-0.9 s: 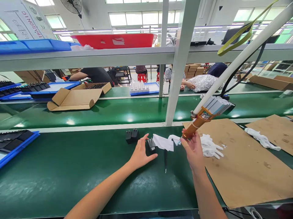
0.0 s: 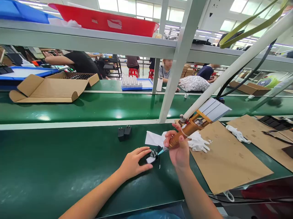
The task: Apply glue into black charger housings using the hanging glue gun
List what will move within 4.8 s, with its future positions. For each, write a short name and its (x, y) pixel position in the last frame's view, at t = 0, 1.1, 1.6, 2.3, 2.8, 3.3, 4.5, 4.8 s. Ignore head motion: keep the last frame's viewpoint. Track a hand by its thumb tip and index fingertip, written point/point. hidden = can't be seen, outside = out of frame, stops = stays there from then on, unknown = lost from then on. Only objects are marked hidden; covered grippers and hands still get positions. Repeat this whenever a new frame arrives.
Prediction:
orange hanging glue gun: (195, 124) (192, 124) (187, 124) (191, 122) (197, 122) stops
black charger housing: (151, 158) (146, 156) (148, 158) (144, 155) (146, 152) (150, 155) (147, 157) (148, 158)
left hand: (150, 163)/(152, 152) (148, 160)/(146, 155) (151, 163)/(150, 153) (145, 160)/(146, 153) (148, 153)/(153, 146) (148, 157)/(156, 147) (151, 161)/(152, 153) (151, 161)/(153, 155)
right hand: (180, 134)/(174, 126) (178, 134)/(172, 126) (172, 137)/(164, 130) (187, 137)/(173, 128) (195, 137)/(182, 129) (195, 136)/(184, 129) (193, 136)/(185, 131) (194, 135)/(186, 131)

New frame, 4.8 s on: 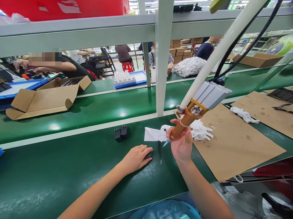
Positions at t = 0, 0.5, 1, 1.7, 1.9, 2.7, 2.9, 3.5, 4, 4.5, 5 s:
orange hanging glue gun: (193, 112) (193, 113) (193, 111) (192, 112) (193, 111) (190, 115) (191, 116) (192, 117) (192, 116) (189, 112) (178, 112)
black charger housing: (125, 132) (125, 132) (123, 131) (121, 130) (121, 131) (108, 110) (108, 111) (7, 133) stops
black charger housing: (148, 155) (145, 156) (134, 134) (122, 132) (123, 134) (111, 110) (111, 111) (17, 132) stops
black charger housing: (167, 98) (167, 98) (167, 98) (167, 98) (167, 98) (167, 98) (167, 98) (109, 102) (123, 137) (138, 151) (143, 156)
left hand: (151, 158)/(153, 151) (148, 159)/(149, 139) (140, 132)/(138, 131) (132, 128)/(119, 121) (134, 133)/(118, 122) (117, 111)/(109, 105) (116, 113)/(107, 104) (125, 104)/(121, 102) (137, 143)/(133, 125) (145, 160)/(145, 141) (146, 161)/(146, 152)
right hand: (189, 129)/(180, 124) (190, 129)/(181, 124) (190, 129)/(180, 123) (189, 129)/(180, 122) (189, 129)/(180, 122) (188, 130)/(179, 121) (189, 130)/(179, 121) (190, 130)/(180, 120) (187, 132)/(178, 121) (182, 129)/(174, 120) (167, 129)/(159, 120)

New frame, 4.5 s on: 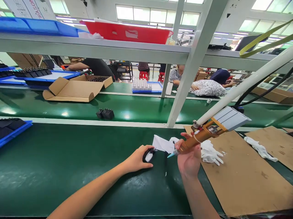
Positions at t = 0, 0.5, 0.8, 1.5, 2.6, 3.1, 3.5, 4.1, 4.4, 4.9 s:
orange hanging glue gun: (208, 130) (183, 130) (171, 128) (169, 128) (158, 130) (190, 125) (209, 120) (216, 118) (216, 117) (212, 119)
black charger housing: (148, 156) (151, 162) (148, 159) (148, 160) (147, 158) (147, 151) (148, 154) (148, 157) stops
left hand: (152, 167)/(154, 148) (152, 168)/(153, 160) (151, 163)/(151, 152) (150, 164)/(149, 156) (149, 163)/(150, 155) (152, 155)/(155, 147) (147, 157)/(154, 152) (150, 157)/(153, 153) (150, 158)/(154, 151) (151, 162)/(153, 148)
right hand: (200, 144)/(191, 134) (187, 140)/(179, 130) (186, 142)/(176, 131) (186, 141)/(176, 130) (186, 142)/(173, 131) (195, 141)/(185, 131) (196, 142)/(185, 134) (196, 142)/(186, 133) stops

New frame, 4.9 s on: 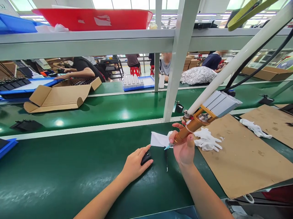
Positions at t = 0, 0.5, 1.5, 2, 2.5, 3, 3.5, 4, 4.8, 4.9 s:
orange hanging glue gun: (201, 119) (202, 118) (207, 105) (205, 97) stops
black charger housing: (146, 158) (146, 159) (144, 158) (144, 158) (143, 159) (149, 161) (150, 161) (150, 165) stops
black charger housing: (179, 108) (179, 108) (179, 108) (179, 108) (147, 110) (143, 132) stops
left hand: (150, 160)/(150, 146) (150, 158)/(150, 154) (147, 159)/(149, 150) (147, 159)/(149, 149) (146, 164)/(149, 147) (149, 172)/(151, 154) (152, 169)/(151, 153) (153, 174)/(152, 156) (153, 169)/(153, 157) (153, 167)/(153, 157)
right hand: (190, 133)/(182, 127) (191, 134)/(183, 126) (183, 122)/(191, 116) (176, 124)/(185, 112) (147, 111)/(149, 108) (144, 136)/(144, 129) (151, 161)/(149, 157) (151, 160)/(150, 159) stops

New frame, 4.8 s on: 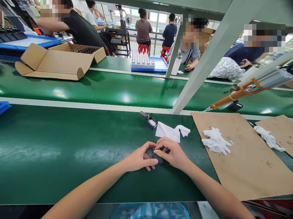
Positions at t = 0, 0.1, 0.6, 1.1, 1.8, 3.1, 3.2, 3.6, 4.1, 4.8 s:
black charger housing: (154, 156) (154, 156) (157, 156) (156, 155) (157, 154) (154, 152) (153, 154) (149, 148) (161, 160) (156, 162)
left hand: (158, 162)/(157, 148) (158, 160)/(157, 148) (158, 158)/(157, 149) (157, 155)/(157, 147) (160, 156)/(160, 146) (157, 161)/(157, 142) (156, 161)/(157, 143) (153, 154)/(152, 137) (161, 175)/(160, 143) (163, 175)/(149, 156)
right hand: (156, 152)/(156, 152) (157, 152)/(156, 151) (158, 145)/(158, 149) (159, 152)/(157, 151) (158, 151)/(155, 146) (161, 145)/(158, 144) (160, 147)/(157, 146) (159, 151)/(156, 146) (167, 151)/(163, 150) (154, 160)/(151, 160)

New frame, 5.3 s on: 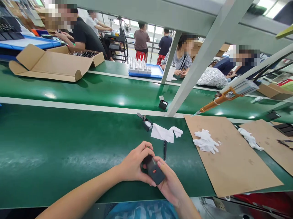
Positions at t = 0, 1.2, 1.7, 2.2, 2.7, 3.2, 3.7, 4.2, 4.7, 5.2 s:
black charger housing: (153, 170) hidden hidden hidden (179, 157) (170, 166) (164, 164) (153, 168) (150, 165) (152, 163)
black charger housing: (163, 104) (163, 104) (140, 102) (133, 102) (139, 137) stops
left hand: (155, 185)/(154, 158) (142, 122)/(142, 116) (142, 106)/(134, 99) (137, 106)/(126, 94) (136, 142)/(133, 119) (173, 176)/(180, 153) (166, 168)/(171, 151) (153, 176)/(160, 149) (152, 175)/(156, 147) (149, 154)/(154, 151)

